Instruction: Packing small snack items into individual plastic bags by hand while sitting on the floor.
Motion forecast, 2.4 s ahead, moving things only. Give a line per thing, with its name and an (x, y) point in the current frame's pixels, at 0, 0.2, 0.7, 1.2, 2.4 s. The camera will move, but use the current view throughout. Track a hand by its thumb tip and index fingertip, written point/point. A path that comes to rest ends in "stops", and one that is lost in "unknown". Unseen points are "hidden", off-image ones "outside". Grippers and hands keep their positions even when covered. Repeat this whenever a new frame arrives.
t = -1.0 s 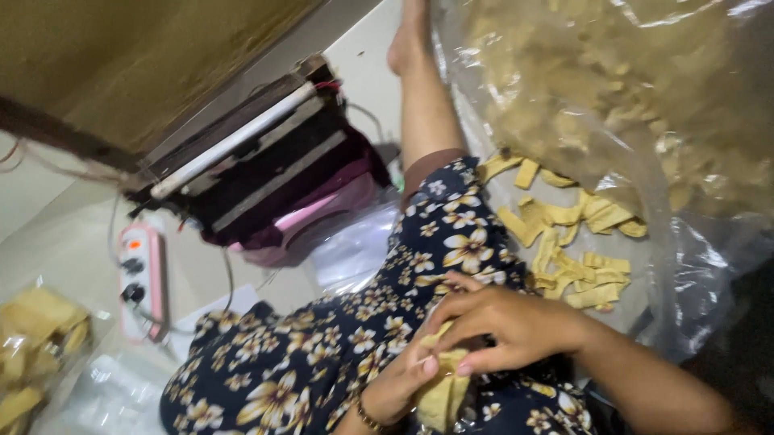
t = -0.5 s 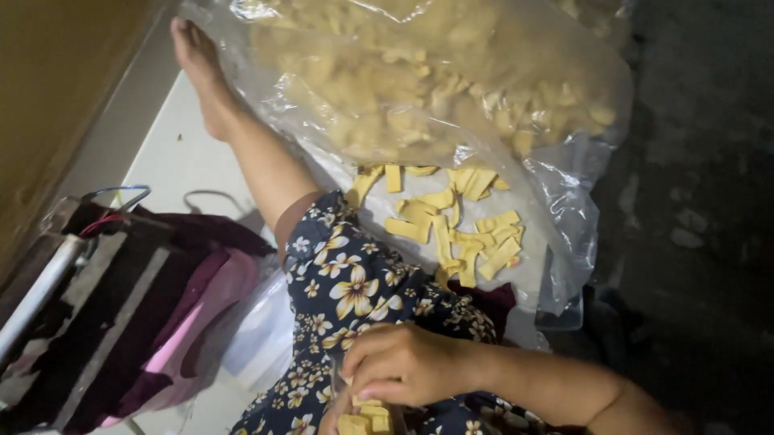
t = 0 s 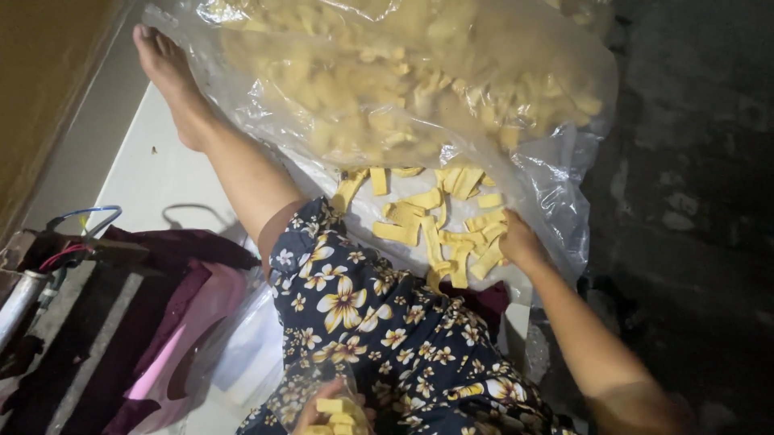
small clear bag of yellow snacks: (335, 414) (340, 413) (326, 421) stops
handful of yellow snack strips: (493, 225) (490, 226) (477, 227) (496, 200) (478, 215)
left hand: (346, 428)/(343, 382) (346, 425)/(342, 380) (317, 408)/(325, 386) (318, 411)/(331, 402) (315, 405)/(328, 393)
right hand: (504, 236)/(502, 211) (494, 238)/(496, 221) (486, 228)/(478, 214) (512, 208)/(500, 196) (491, 220)/(476, 211)

